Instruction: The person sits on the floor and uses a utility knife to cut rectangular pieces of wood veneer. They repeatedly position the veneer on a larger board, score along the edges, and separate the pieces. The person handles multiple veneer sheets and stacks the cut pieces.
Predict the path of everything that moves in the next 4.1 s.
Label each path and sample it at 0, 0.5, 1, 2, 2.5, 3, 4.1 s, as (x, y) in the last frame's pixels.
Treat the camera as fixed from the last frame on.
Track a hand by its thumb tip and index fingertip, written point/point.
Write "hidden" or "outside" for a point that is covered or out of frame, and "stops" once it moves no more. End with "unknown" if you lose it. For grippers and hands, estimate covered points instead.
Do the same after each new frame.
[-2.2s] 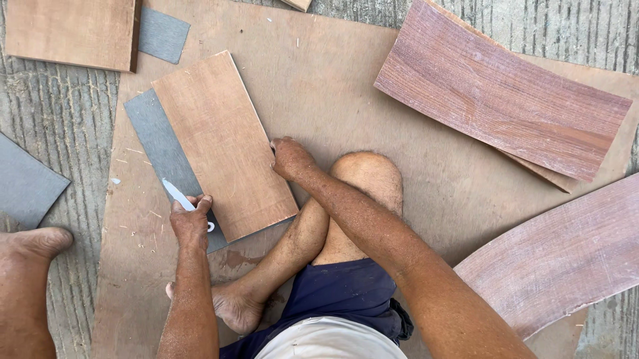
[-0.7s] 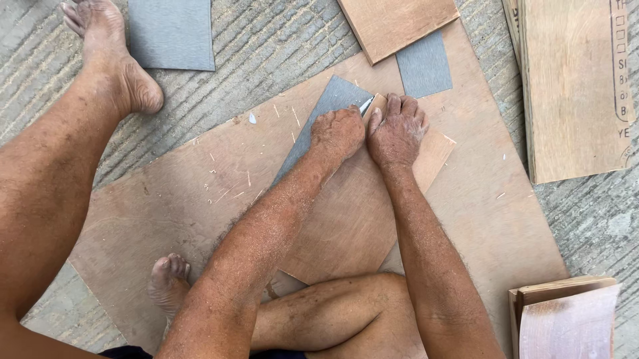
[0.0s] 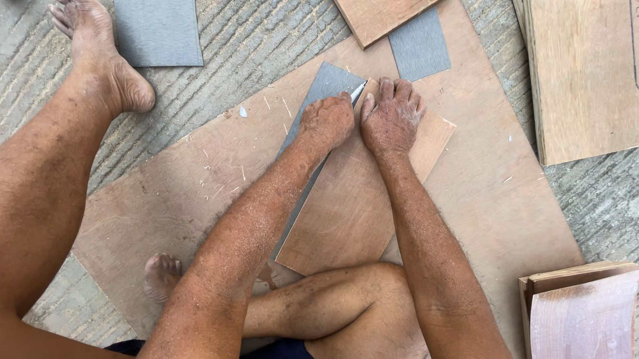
white utility knife: (355, 94) (329, 128) (253, 275) (355, 96) (341, 116) (259, 279) (239, 135)
left hand: (345, 107)/(342, 99) (310, 147)/(309, 139) (235, 287)/(232, 284) (341, 114)/(340, 108) (325, 137)/(325, 133) (245, 292)/(242, 289) (256, 149)/(236, 146)
right hand: (369, 98)/(385, 80) (360, 98)/(372, 94) unknown

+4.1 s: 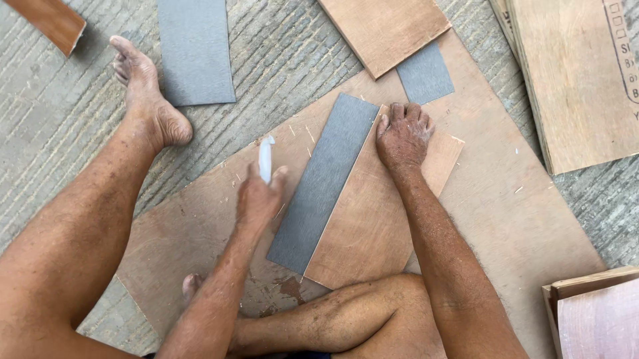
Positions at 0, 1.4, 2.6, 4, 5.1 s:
white utility knife: (266, 162) (368, 131) (218, 191) (328, 217) (301, 215)
plywood template board with veneer backing: (374, 204) (381, 204) (371, 208) (390, 198) (398, 199)
long gray veneer strip: (323, 182) (323, 182) (274, 208) (230, 118) (230, 118)
left hand: (281, 173)/(262, 172) (356, 145)/(354, 142) (241, 202)/(230, 199) (337, 244)/(323, 222) (331, 237)/(310, 224)
right hand: (384, 117)/(394, 108) (387, 119)/(397, 111) (376, 119)/(388, 110) (399, 234)/(431, 227) (413, 227)/(420, 228)

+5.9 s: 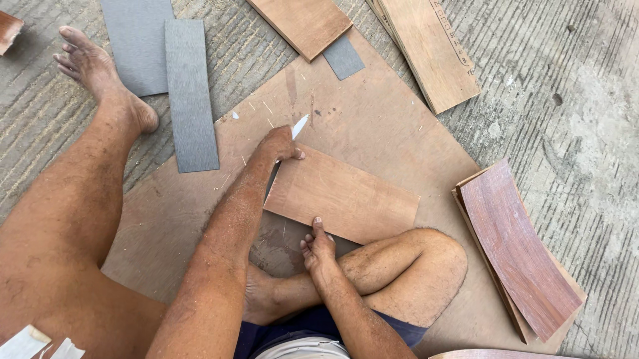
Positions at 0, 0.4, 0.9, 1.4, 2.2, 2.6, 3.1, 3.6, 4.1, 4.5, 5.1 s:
white utility knife: (299, 128) (311, 136) (262, 130) (289, 160) (283, 159) (243, 233) (281, 162) (289, 158) (288, 158) (279, 170) (242, 199)
left hand: (307, 158)/(290, 135) (299, 151)/(298, 131) (279, 145)/(261, 139) (279, 172)/(278, 171) (279, 168)/(272, 170) (234, 243)/(232, 241) (271, 171)/(269, 173) (287, 167)/(280, 173) (291, 165)/(279, 174) (278, 178)/(269, 183) (236, 212)/(230, 211)
right hand: (318, 213)/(315, 222) (315, 224)/(308, 235) (301, 163)/(308, 147) (302, 166)/(311, 145) (288, 168)/(304, 151) (283, 170)/(298, 152) (292, 164)/(306, 148) (295, 166)/(309, 149) (292, 165)/(307, 149) (288, 168)/(303, 151) (290, 162)/(304, 146)

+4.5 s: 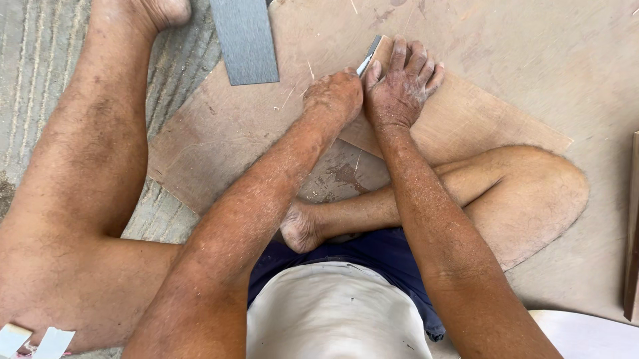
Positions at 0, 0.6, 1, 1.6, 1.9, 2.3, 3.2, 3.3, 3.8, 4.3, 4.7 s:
white utility knife: (362, 67) (311, 107) (330, 107) (352, 112) (344, 78) (384, 51) (365, 74) (345, 105) (314, 115) (337, 111) (355, 60)
left hand: (359, 82)/(347, 85) (304, 125)/(297, 120) (319, 115)/(318, 110) (336, 144)/(338, 135) (330, 105)/(328, 99) (386, 67)/(368, 74) (352, 96)/(345, 94) (331, 127)/(329, 120) (306, 137)/(300, 130) (328, 116)/(324, 131) (344, 72)/(341, 79)
right hand: (375, 64)/(401, 37) (379, 55)/(405, 28) (384, 61)/(388, 33) (388, 63)/(392, 35) (394, 61)/(409, 27) (395, 64)/(412, 32) (379, 68)/(396, 35) (378, 69)/(394, 35) (379, 62)/(393, 31) (387, 64)/(399, 35) (392, 63)/(406, 35)

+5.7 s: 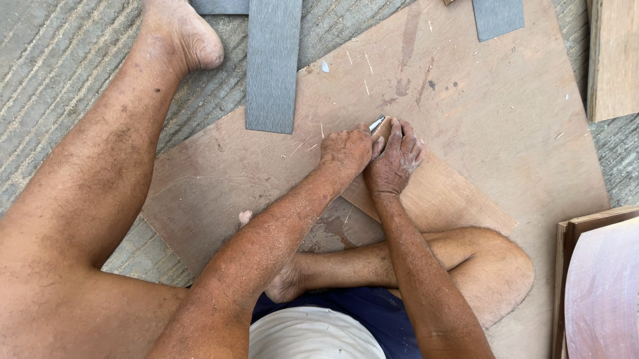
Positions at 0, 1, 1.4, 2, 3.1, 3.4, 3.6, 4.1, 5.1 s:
white utility knife: (375, 125) (355, 113) (368, 107) (376, 124) (349, 144) (369, 128) (369, 126) (362, 128) (327, 156)
thin veneer offcut sliver: hidden (421, 90) (389, 86) stops
left hand: (379, 140)/(358, 140) (344, 117)/(344, 129) (357, 116)/(351, 116) (380, 140)/(362, 136) (339, 157)/(335, 151) (354, 141)/(349, 141) (360, 141)/(353, 140) (355, 144)/(350, 148) (334, 169)/(324, 160)
right hand: (380, 139)/(397, 120) (381, 139)/(397, 120) (381, 140)/(400, 120) (379, 139)/(396, 120) (381, 139)/(395, 121) (383, 140)/(398, 121) (383, 142)/(398, 123) (381, 145)/(396, 126) (394, 152)/(416, 134)

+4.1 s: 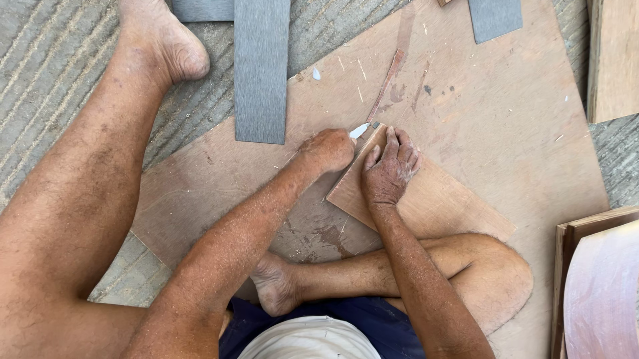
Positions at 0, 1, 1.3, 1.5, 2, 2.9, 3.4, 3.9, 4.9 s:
white utility knife: (357, 132) (321, 161) (312, 146) (313, 145) (323, 148) (335, 154) (307, 162) (297, 159) (343, 174)
plywood template board with veneer backing: (419, 194) (432, 218) (418, 207) (423, 209) (436, 211) (439, 201) (559, 234) outside hidden
left hand: (350, 149)/(345, 152) (329, 175)/(319, 165) (324, 164)/(308, 145) (324, 164)/(309, 146) (332, 166)/(317, 147) (343, 169)/(332, 152) (322, 174)/(311, 164) (315, 173)/(305, 162) (341, 185)/(332, 170)
right hand: (376, 150)/(392, 130) (390, 158)/(412, 139) (495, 263)/(510, 260) (451, 244)/(474, 244) (469, 238)/(462, 235) (494, 236)/(483, 230) outside outside (501, 175)/(503, 151)

